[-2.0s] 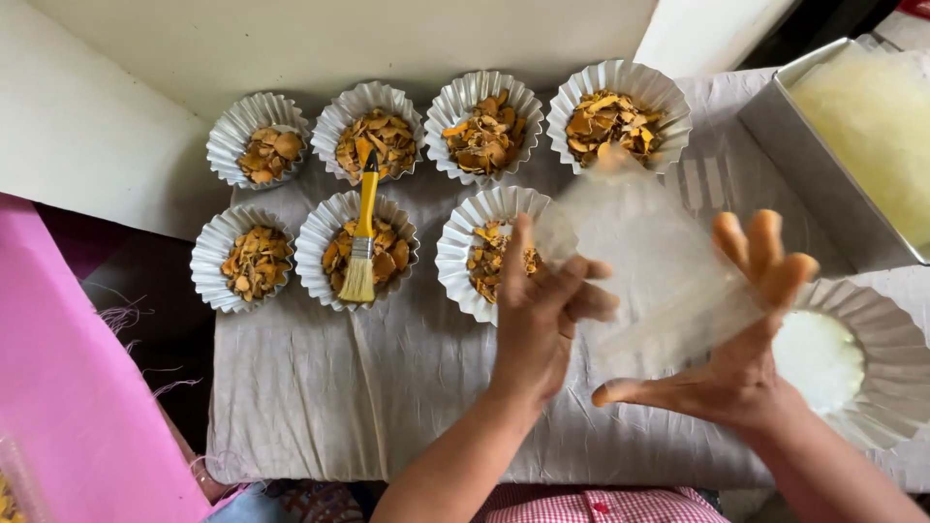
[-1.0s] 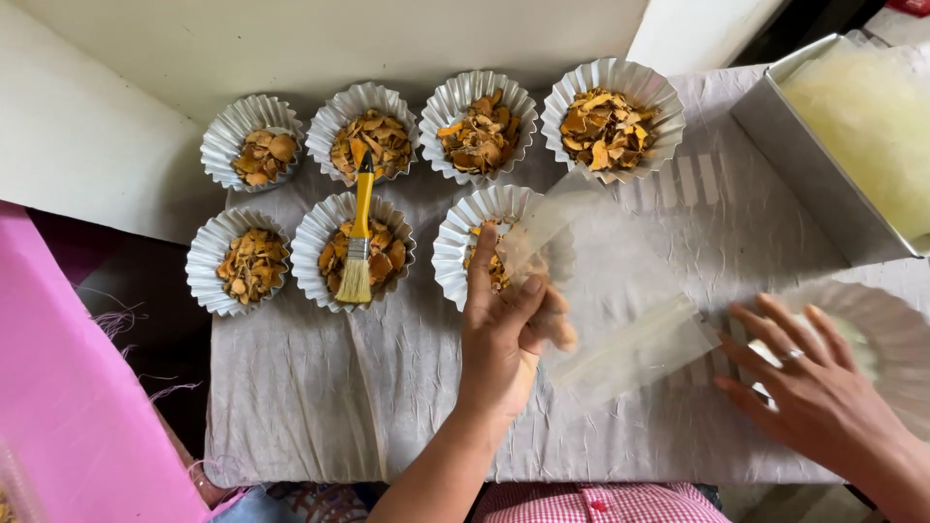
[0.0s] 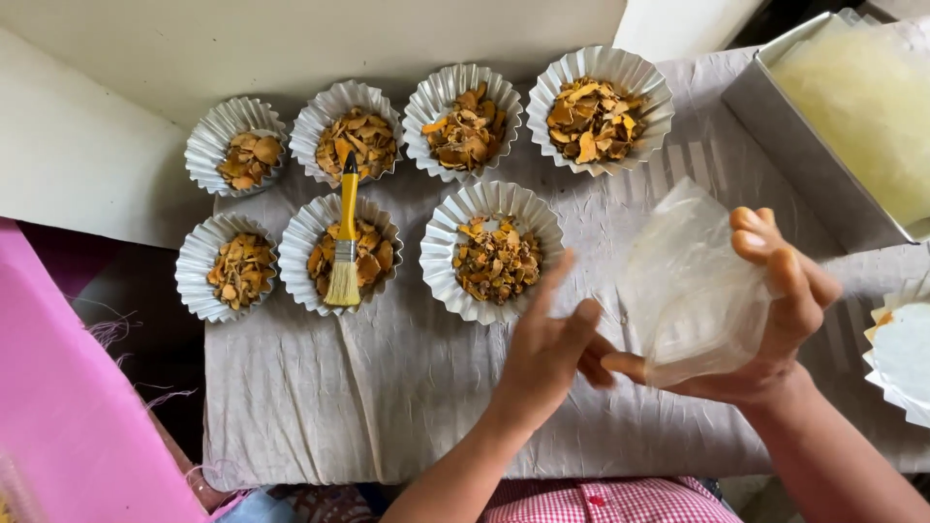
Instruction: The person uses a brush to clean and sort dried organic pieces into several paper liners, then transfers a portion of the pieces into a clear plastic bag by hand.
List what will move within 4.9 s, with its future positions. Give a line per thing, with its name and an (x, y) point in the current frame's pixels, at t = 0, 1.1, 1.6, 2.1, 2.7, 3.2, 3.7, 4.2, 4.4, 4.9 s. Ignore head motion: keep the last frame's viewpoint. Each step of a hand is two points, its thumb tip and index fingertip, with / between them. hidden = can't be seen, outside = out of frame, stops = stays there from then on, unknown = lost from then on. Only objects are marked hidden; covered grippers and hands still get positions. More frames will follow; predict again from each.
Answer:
clear plastic zip bag: (695, 288) (627, 289) (615, 267) (594, 234) (586, 233) (562, 233) (547, 238) (571, 214) (577, 213) (572, 223)
bunch of dried orange-brown pieces: (497, 259) (497, 259) (497, 259) (517, 251) (524, 253) (500, 255) (513, 237) (521, 252) (530, 250) (519, 248)
left hand: (591, 315)/(574, 255) (586, 319)/(627, 262) (558, 286)/(576, 269) (509, 282)/(500, 239) (495, 267)/(506, 250) (500, 262)/(500, 231) (515, 228)/(515, 195) (500, 244)/(500, 215) (533, 275)/(532, 226) (506, 275)/(511, 247)
right hand: (608, 355)/(776, 257) (577, 369)/(612, 244) (587, 315)/(607, 215) (576, 284)/(575, 173) (571, 281)/(559, 176) (554, 283)/(538, 173) (535, 289)/(519, 173) (564, 282)/(553, 151) (572, 280)/(564, 149) (567, 279)/(553, 162)

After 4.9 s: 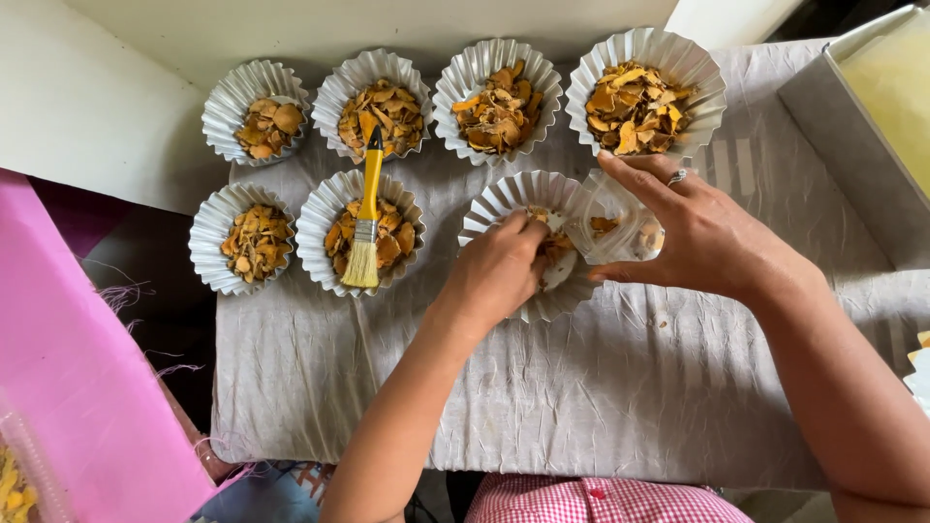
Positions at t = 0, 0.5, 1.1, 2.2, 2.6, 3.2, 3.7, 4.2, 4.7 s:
clear plastic zip bag: (613, 222) (582, 239) (613, 232) (604, 235) (595, 230) (595, 231) (674, 195) (669, 206) (654, 214)
bunch of dried orange-brown pieces: (549, 243) (541, 240) (601, 237) (590, 240) (581, 234) (575, 225) (653, 201) (663, 208) (656, 217)
left hand: (532, 270)/(540, 241) (539, 259)/(544, 218) (519, 234)/(521, 202) (522, 263)/(529, 253) (520, 241)/(524, 219) (562, 223)/(571, 186) (538, 259)/(543, 213) (545, 263)/(565, 235) (544, 293)/(533, 218)
right hand: (602, 281)/(598, 155) (558, 291)/(556, 181) (610, 298)/(618, 167) (595, 293)/(585, 178) (585, 285)/(583, 168) (573, 288)/(574, 166) (644, 257)/(689, 138) (647, 274)/(686, 142) (638, 284)/(657, 153)

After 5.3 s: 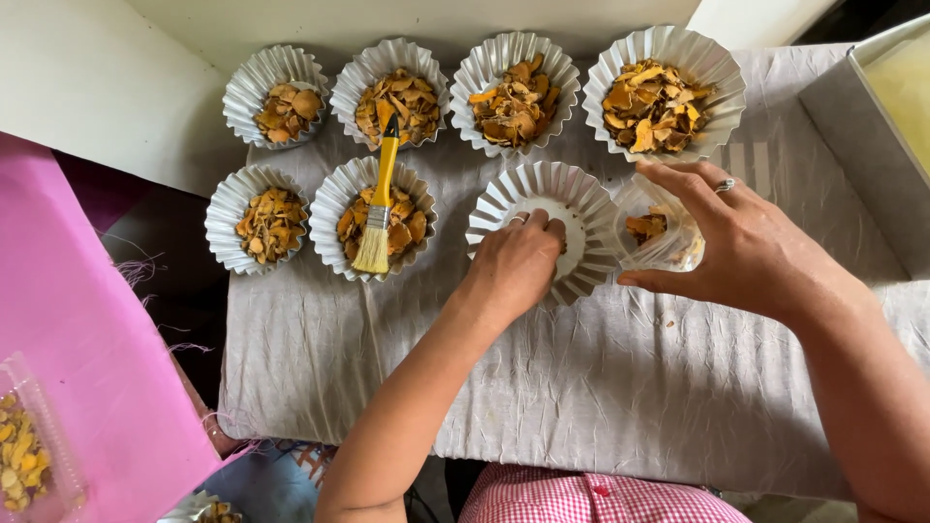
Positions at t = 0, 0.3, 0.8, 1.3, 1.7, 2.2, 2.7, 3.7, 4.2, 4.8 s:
clear plastic zip bag: (658, 227) (633, 228) (614, 229) (674, 213) (671, 211) (676, 207) (660, 219) (639, 219) stops
bunch of dried orange-brown pieces: (648, 227) (626, 228) (602, 225) (651, 213) (668, 214) (674, 208) (650, 219) (634, 220) stops
left hand: (527, 256)/(545, 251) (542, 253)/(542, 233) (603, 220)/(596, 190) (548, 222)/(556, 180) (510, 266)/(531, 260) (503, 263)/(535, 242) (519, 261)/(545, 260) (504, 276)/(528, 251) (535, 246)/(544, 230) (526, 261)/(554, 251)
right hand: (632, 285)/(641, 166) (613, 287)/(617, 169) (585, 278)/(590, 163) (640, 286)/(689, 147) (649, 284)/(682, 146) (656, 283)/(690, 145) (637, 285)/(654, 154) (622, 289)/(628, 157) (623, 288)/(632, 155) (623, 292)/(627, 161)

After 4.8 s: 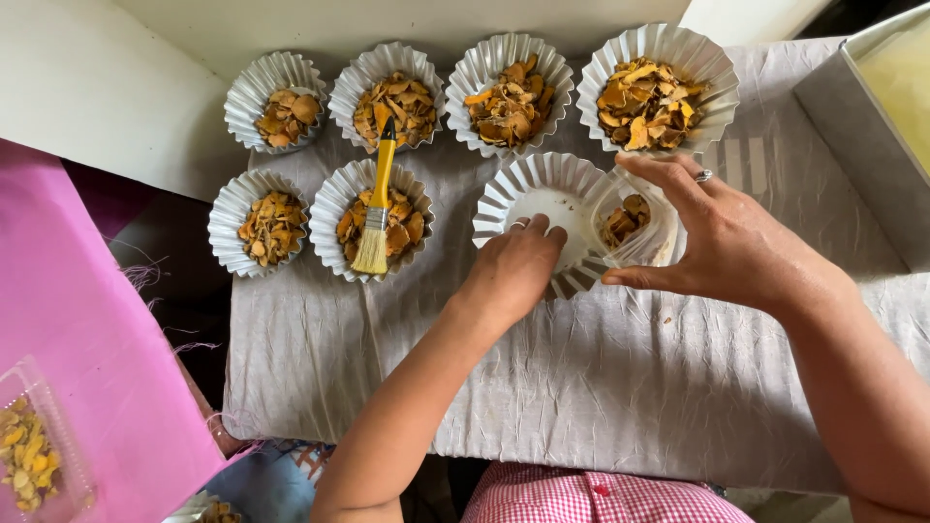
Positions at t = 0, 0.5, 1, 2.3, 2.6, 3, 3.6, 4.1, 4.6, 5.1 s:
clear plastic zip bag: (634, 221) (628, 223) (616, 234) (723, 236) (716, 238) (720, 240) (682, 247) (637, 258) (630, 253) (638, 324)
bunch of dried orange-brown pieces: (625, 221) (621, 222) (617, 234) (717, 240) (713, 243) (711, 246) (688, 250) (631, 256) (630, 256) (644, 339)
left hand: (523, 260)/(550, 250) (542, 223)/(546, 219) (620, 290)/(596, 224) (518, 234)/(549, 213) (528, 254)/(544, 246) (528, 256)/(546, 244) (525, 255)/(559, 247) (605, 266)/(629, 243) (633, 332)/(602, 257) (616, 333)/(600, 256)
right hand: (616, 289)/(618, 160) (614, 290)/(613, 159) (603, 299)/(628, 169) (682, 298)/(759, 175) (678, 305)/(751, 181) (680, 305)/(749, 183) (655, 315)/(708, 186) (605, 319)/(630, 188) (594, 313)/(667, 188) (677, 283)/(658, 277)

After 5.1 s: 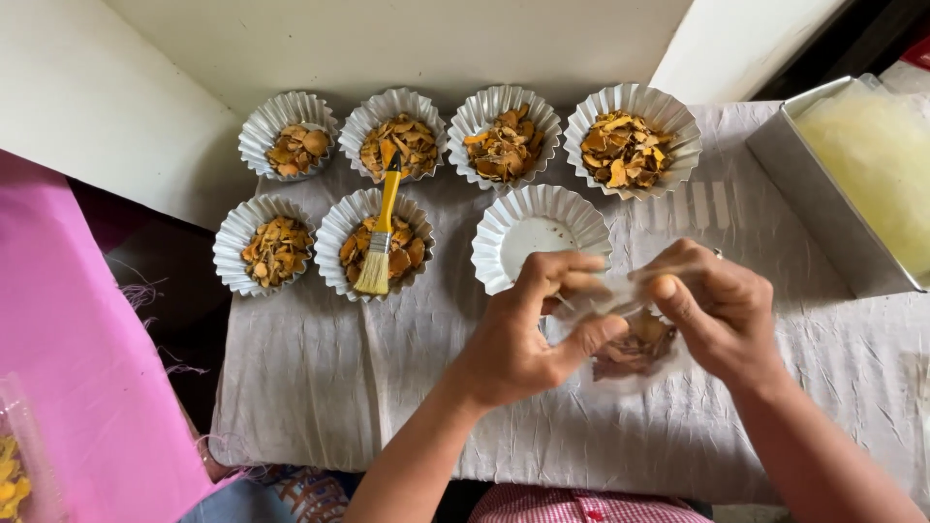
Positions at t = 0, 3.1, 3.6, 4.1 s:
clear plastic zip bag: (628, 331) (926, 397) stops
bunch of dried orange-brown pieces: (634, 344) (929, 404) stops
left hand: (611, 333)/(594, 267) (515, 307)/(518, 290) stops

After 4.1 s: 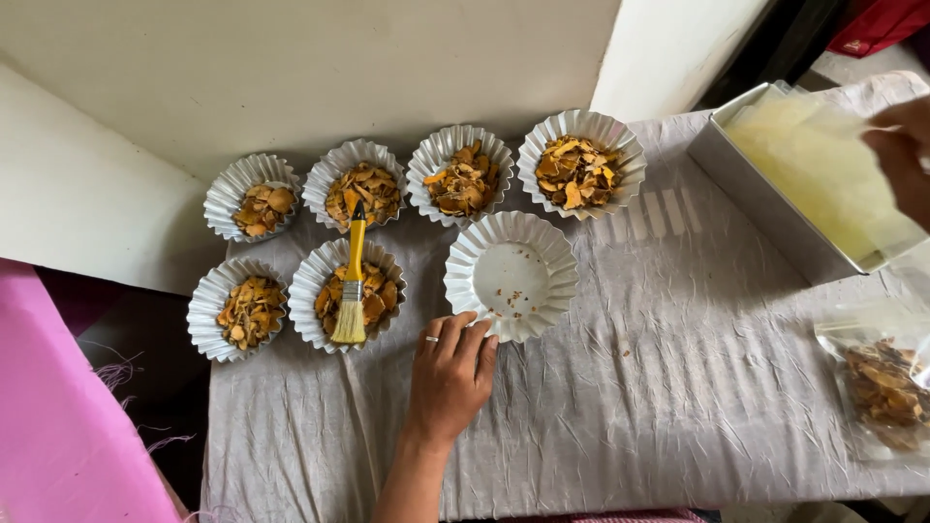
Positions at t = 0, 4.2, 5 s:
left hand: (494, 337)/(489, 322) (394, 520)/outside (383, 333)/(379, 322)
right hand: (864, 130)/(870, 125) (760, 430)/(728, 394) (577, 324)/(560, 302)

